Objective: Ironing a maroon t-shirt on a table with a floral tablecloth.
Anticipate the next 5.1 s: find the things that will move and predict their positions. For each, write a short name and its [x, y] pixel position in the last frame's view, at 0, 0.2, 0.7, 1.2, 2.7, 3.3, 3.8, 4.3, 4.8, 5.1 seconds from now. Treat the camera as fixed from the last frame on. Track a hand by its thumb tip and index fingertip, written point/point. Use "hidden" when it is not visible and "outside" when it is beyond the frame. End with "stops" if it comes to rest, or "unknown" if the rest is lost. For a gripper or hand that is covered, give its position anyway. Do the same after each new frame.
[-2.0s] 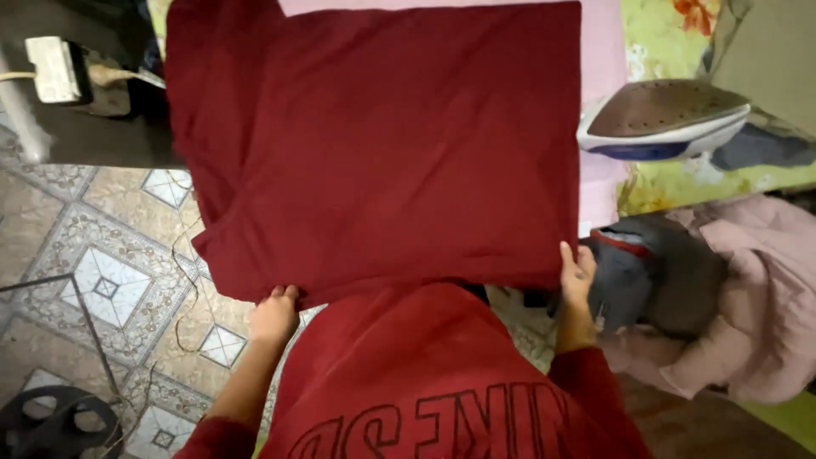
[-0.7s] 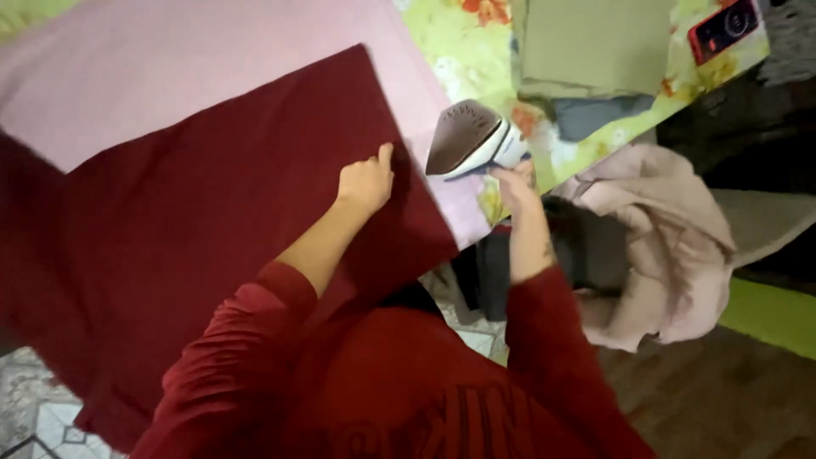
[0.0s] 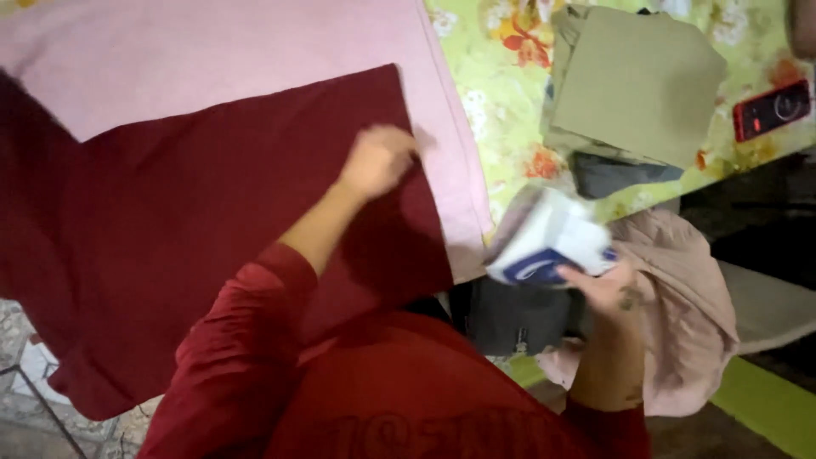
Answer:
white and blue clothes iron: [548, 240] [421, 226] [306, 174] [311, 152] [388, 199] [279, 229] [117, 208] [82, 174] [164, 148] [267, 120]
left hand: [411, 160]/[416, 147] [352, 94]/[339, 56] [337, 64]/[334, 53] [356, 59]/[356, 43] [287, 125]/[288, 92] [67, 141]/[60, 131] [64, 145]/[42, 135] [35, 141]/[26, 129] [45, 145]/[28, 138] [133, 127]/[132, 110]
right hand: [557, 274]/[575, 244] [448, 258]/[460, 237] [315, 198]/[336, 195] [322, 175]/[334, 176] [397, 210]/[410, 214] [328, 265]/[336, 234] [147, 241]/[167, 201] [91, 180]/[142, 157] [176, 155]/[213, 140] [282, 138]/[311, 119]

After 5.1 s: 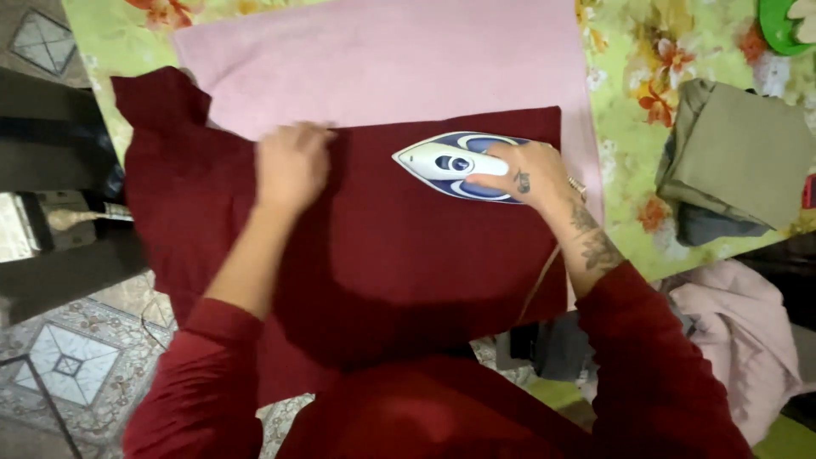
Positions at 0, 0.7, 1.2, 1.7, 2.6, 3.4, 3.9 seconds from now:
white and blue clothes iron: [465, 166] [496, 163] [463, 192] [470, 228] [284, 239] [300, 201] [262, 223]
left hand: [313, 149]/[317, 134] [356, 168]/[335, 134] [370, 194]/[363, 165] [302, 236]/[282, 207] [210, 138]/[202, 126] [157, 145]/[124, 133] [150, 167]/[130, 165]
right hand: [466, 182]/[487, 167] [494, 169]/[510, 151] [464, 201]/[481, 186] [473, 220]/[481, 231] [283, 242]/[305, 224] [302, 193]/[316, 200] [258, 236]/[282, 224]

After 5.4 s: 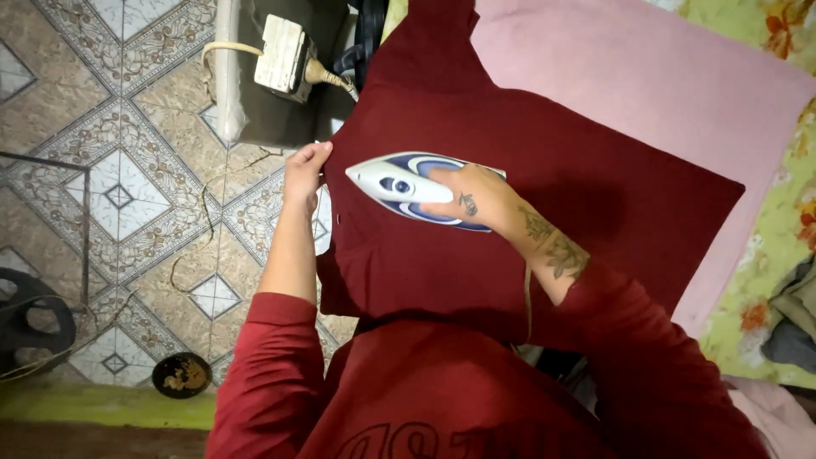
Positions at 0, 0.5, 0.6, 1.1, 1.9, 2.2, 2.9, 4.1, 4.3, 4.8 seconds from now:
white and blue clothes iron: [423, 190] [417, 225] [413, 225] [464, 225] [529, 256] [604, 284] [682, 294] outside outside [675, 238]
left hand: [331, 142]/[330, 147] [327, 140]/[329, 145] [326, 140]/[328, 144] [323, 132]/[326, 139] [414, 228]/[407, 194] [478, 229]/[486, 198] [587, 250]/[602, 221] [670, 414]/[700, 398] [697, 372]/[737, 385] [638, 181]/[654, 155]
right hand: [419, 206]/[433, 189] [401, 236]/[425, 229] [398, 236]/[422, 232] [475, 236]/[480, 232] [525, 268]/[537, 264] [603, 290]/[613, 288] [688, 306]/[690, 303] outside outside [677, 244]/[675, 236]

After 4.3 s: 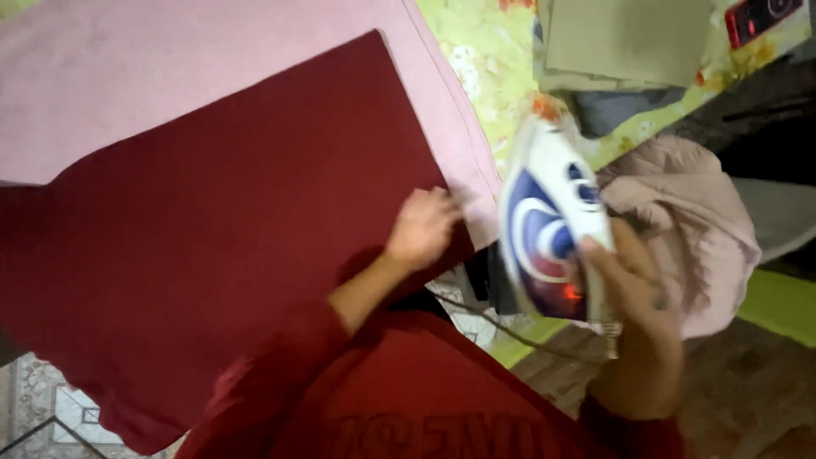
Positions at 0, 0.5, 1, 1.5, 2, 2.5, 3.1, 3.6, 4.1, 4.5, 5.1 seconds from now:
white and blue clothes iron: [555, 223] [290, 137] [333, 93] [350, 88] [355, 86] [390, 105] [341, 198] [322, 211] [267, 254] [328, 208] [403, 174]
left hand: [441, 217]/[464, 202] [241, 120]/[227, 89] [235, 115]/[216, 79] [302, 101]/[291, 68] [300, 101]/[288, 68] [307, 128]/[298, 93] [356, 288]/[356, 280] [268, 285]/[250, 257] [212, 273]/[194, 254] [271, 251]/[239, 232] [333, 227]/[310, 201]
right hand: [587, 251]/[575, 242] [292, 148]/[303, 136] [327, 102]/[349, 108] [346, 101]/[362, 113] [351, 96]/[366, 109] [385, 114]/[400, 119] [347, 212]/[359, 205] [323, 208]/[344, 206] [267, 255]/[289, 238] [311, 214]/[335, 205] [398, 176]/[415, 171]

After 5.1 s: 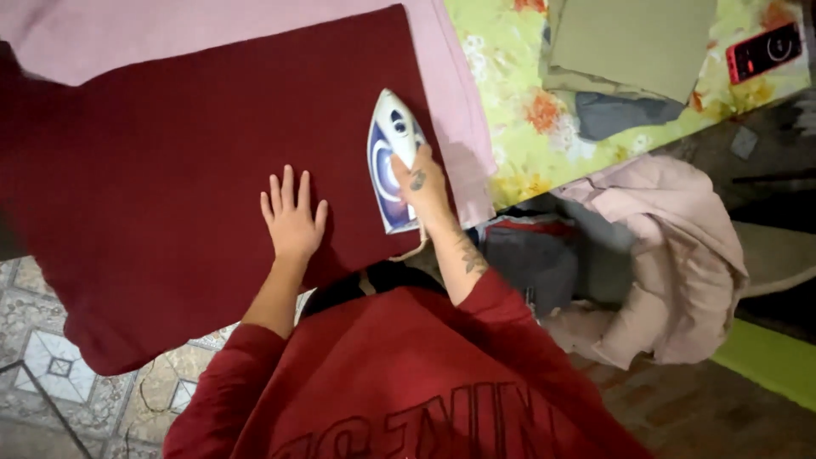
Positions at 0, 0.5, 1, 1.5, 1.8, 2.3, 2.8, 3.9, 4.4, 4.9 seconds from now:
maroon t-shirt: [223, 185] [223, 185] [223, 185] [223, 185] [223, 185] [223, 185] [267, 132] [56, 272] outside outside
white and blue clothes iron: [399, 161] [445, 189] [485, 212] [583, 165] [585, 112] [533, 108] [543, 75] stops
left hand: [324, 203]/[307, 174] [326, 205]/[308, 175] [388, 228]/[391, 197] [478, 237]/[494, 204] [479, 228]/[499, 209] [450, 228]/[470, 206] [436, 205]/[441, 197] outside unknown
right hand: [394, 162]/[410, 161] [434, 191]/[453, 191] [466, 218]/[485, 211] [581, 190]/[588, 176] [630, 109]/[604, 112] [578, 114]/[567, 108] [462, 167]/[475, 167] outside/[59, 123] outside outside

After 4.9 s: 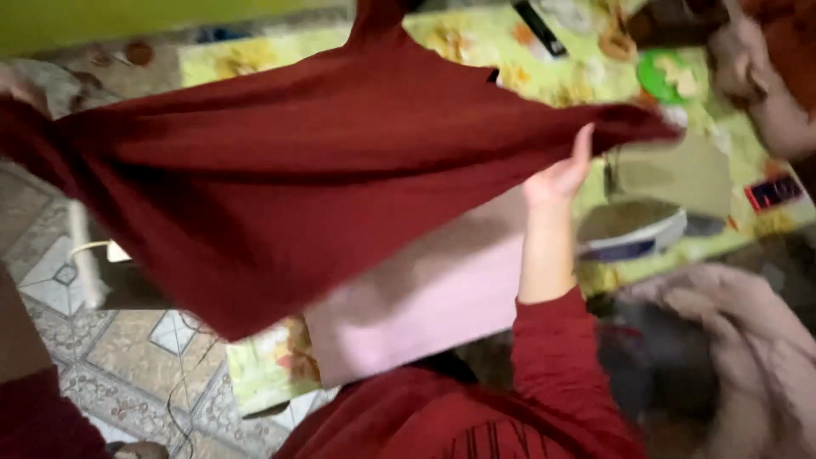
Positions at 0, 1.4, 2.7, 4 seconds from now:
maroon t-shirt: [319, 159] [386, 225] [393, 249] [406, 263]
left hand: [34, 153]/[49, 139] [497, 251]/[498, 239] [509, 326]/[502, 332] [473, 319]/[476, 327]
right hand: [590, 119]/[568, 106] [516, 316]/[520, 321] [567, 312]/[575, 323] [526, 305]/[524, 290]

